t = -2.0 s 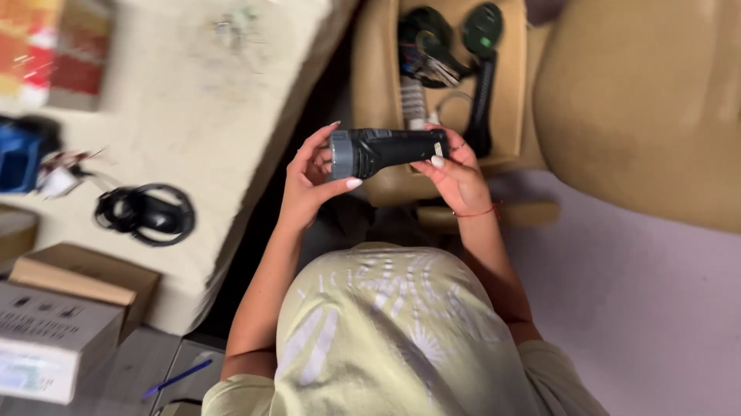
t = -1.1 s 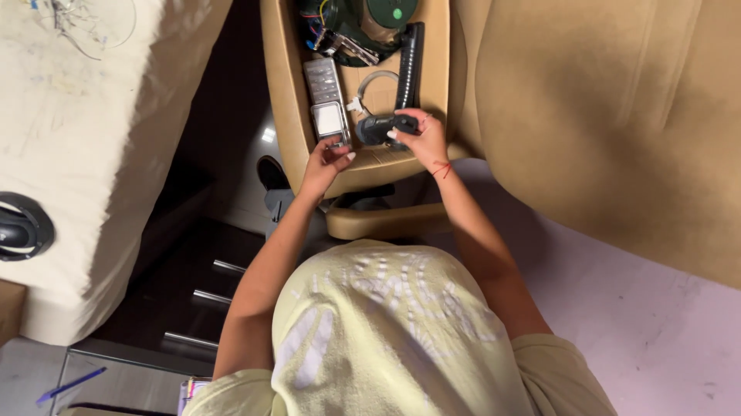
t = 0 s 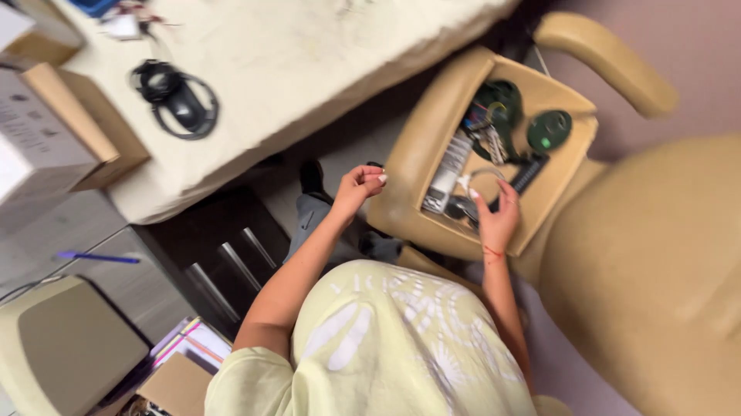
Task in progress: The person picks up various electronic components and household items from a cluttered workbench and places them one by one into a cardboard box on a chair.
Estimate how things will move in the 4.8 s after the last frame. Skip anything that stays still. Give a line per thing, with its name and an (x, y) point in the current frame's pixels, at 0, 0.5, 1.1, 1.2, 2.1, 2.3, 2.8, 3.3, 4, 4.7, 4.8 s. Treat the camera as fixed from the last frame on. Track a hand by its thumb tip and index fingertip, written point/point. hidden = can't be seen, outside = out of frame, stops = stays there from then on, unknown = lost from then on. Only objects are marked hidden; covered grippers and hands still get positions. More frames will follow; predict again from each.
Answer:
blue flashlight: (95, 6) (95, 6) outside outside (339, 112) (423, 150) (535, 181) (496, 187) (501, 190) (465, 181) (465, 181)
left hand: (385, 179)/(381, 171) (136, 26)/(133, 10) (132, 27)/(125, 18) (123, 23)/(117, 12) (312, 117)/(313, 117) (401, 160)/(403, 148) (521, 183)/(531, 167) (486, 189)/(495, 178) (472, 186)/(473, 175) (271, 115)/(273, 111) (231, 104)/(233, 99)
right hand: (475, 196)/(498, 179) (335, 79)/(340, 61) (218, 41)/(224, 24) (209, 38)/(214, 18) (325, 121)/(353, 79) (410, 156)/(446, 126) (522, 191)/(558, 170) (489, 196)/(508, 176) (503, 204)/(526, 186) (350, 114)/(355, 97) (310, 97)/(310, 79)

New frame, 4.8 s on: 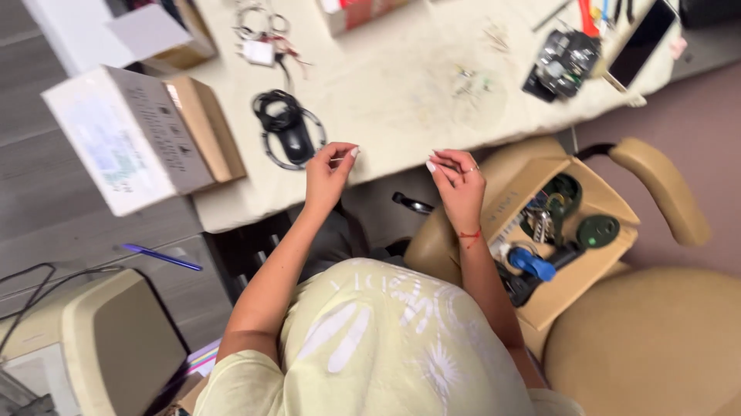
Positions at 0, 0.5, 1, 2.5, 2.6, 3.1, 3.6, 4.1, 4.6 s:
white charger with coiled cable: (259, 42) (259, 42) (270, 45) (316, 57) (320, 58) (321, 67) (310, 46) (418, 114) (560, 269)
left hand: (354, 152)/(356, 148) (288, 147)/(289, 142) (275, 147)/(278, 144) (296, 67)/(291, 50) (300, 69)/(297, 52) (299, 70)/(296, 54) (285, 54)/(280, 39) (398, 111)/(407, 107) (552, 256)/(553, 253)
right hand: (432, 168)/(439, 154) (270, 82)/(259, 60) (266, 67)/(274, 47) (341, 87)/(360, 51) (342, 78)/(350, 44) (342, 74)/(342, 61) (346, 78)/(353, 58) (461, 119)/(451, 105) (571, 276)/(566, 269)

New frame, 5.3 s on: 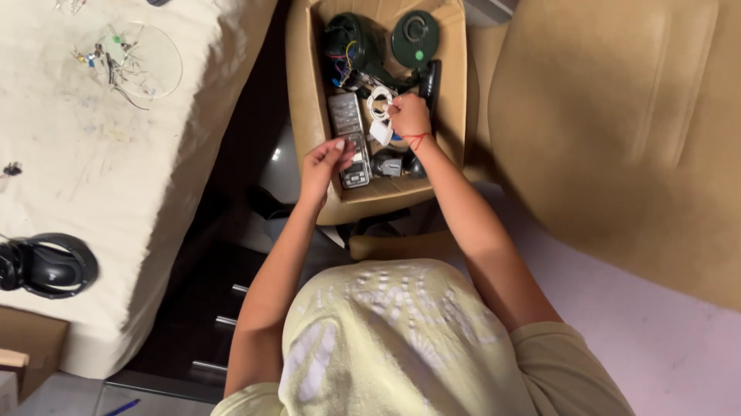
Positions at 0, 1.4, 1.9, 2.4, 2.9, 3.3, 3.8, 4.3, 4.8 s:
white charger with coiled cable: (381, 113) hidden (353, 120) stops
coiled black cable: (9, 263) (9, 263) (20, 248) (32, 236) outside outside outside (104, 232) (184, 212)
left hand: (343, 142)/(347, 140) (129, 225)/(129, 217) (15, 262)/(4, 271) (16, 253)/(27, 249) outside outside outside (70, 230)/(70, 209) (153, 204)/(140, 170)
right hand: (389, 107)/(388, 107) (203, 123)/(200, 115) (22, 223)/(20, 217) (23, 227)/(29, 216) outside outside (8, 288)/outside (97, 242)/(95, 238) (170, 222)/(161, 211)

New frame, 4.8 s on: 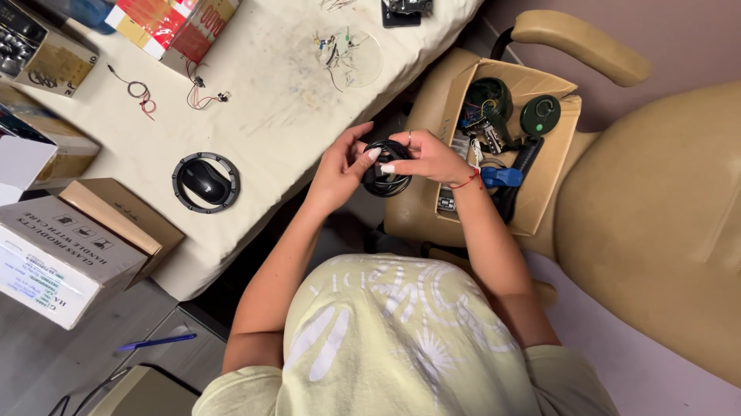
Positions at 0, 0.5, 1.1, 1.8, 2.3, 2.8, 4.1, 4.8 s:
coiled black cable: (387, 168) (392, 157) (389, 150) (460, 181) (487, 164) (452, 142) hidden hidden
left hand: (373, 152)/(369, 126) (373, 144)/(378, 129) (380, 143)/(379, 132) (440, 179)/(439, 170) (470, 182)/(467, 178) (450, 193)/(456, 192) (233, 212)/(215, 205) (217, 196)/(197, 192)
right hand: (383, 169)/(380, 159) (398, 146)/(388, 135) (401, 135)/(389, 126) (465, 190)/(470, 176) (491, 169)/(496, 163) (457, 148)/(460, 142) (315, 150)/(314, 143) (234, 157)/(239, 148)

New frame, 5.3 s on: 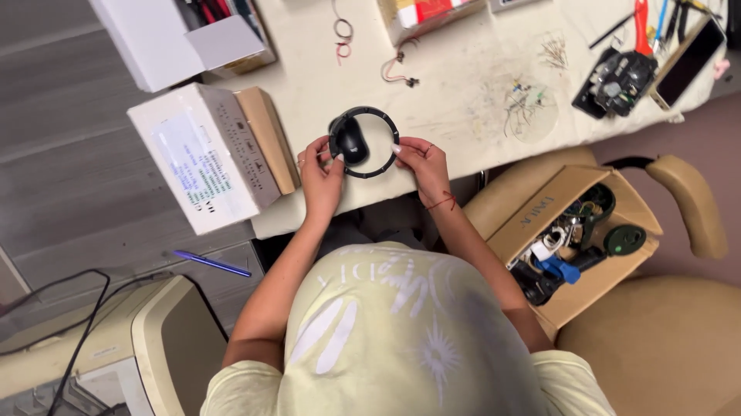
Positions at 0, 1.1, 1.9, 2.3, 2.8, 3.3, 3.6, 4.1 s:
black plastic ring: (365, 142) (553, 285) (527, 279) (520, 275) stops
left hand: (341, 158)/(327, 139) (537, 277)/(540, 259) (519, 268)/(515, 259) (506, 263)/(504, 253) (510, 260)/(511, 246) (516, 272)/(515, 263) (526, 260)/(530, 252) (387, 177)/(388, 165)
right hand: (395, 150)/(401, 140) (551, 303)/(556, 303) (535, 292)/(534, 290) (534, 293)/(534, 289) (523, 286)/(524, 281) (550, 295)/(545, 292) (568, 290)/(569, 284) (435, 193)/(430, 187)

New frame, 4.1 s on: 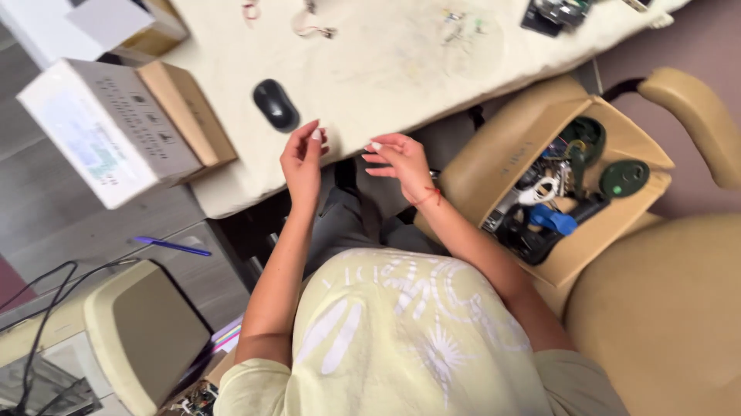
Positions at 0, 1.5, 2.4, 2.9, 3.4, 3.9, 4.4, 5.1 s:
black computer mouse: (276, 105) (364, 112) (548, 197) (542, 190) (547, 188) (555, 189) hidden hidden
disc drive mechanism: (556, 14) (556, 14) (556, 14) (556, 14) (556, 14) (556, 14) (556, 14) outside
left hand: (317, 134)/(317, 122) (358, 123)/(352, 91) (545, 204)/(542, 178) (523, 190)/(521, 177) (532, 197)/(528, 180) (523, 199)/(526, 190) (505, 107)/(510, 102) outside
right hand: (375, 146)/(373, 141) (374, 120)/(381, 109) (559, 199)/(555, 196) (586, 179)/(555, 186) (576, 180)/(551, 191) (580, 172)/(571, 174) (566, 98)/(565, 97) (561, 26)/(567, 24)

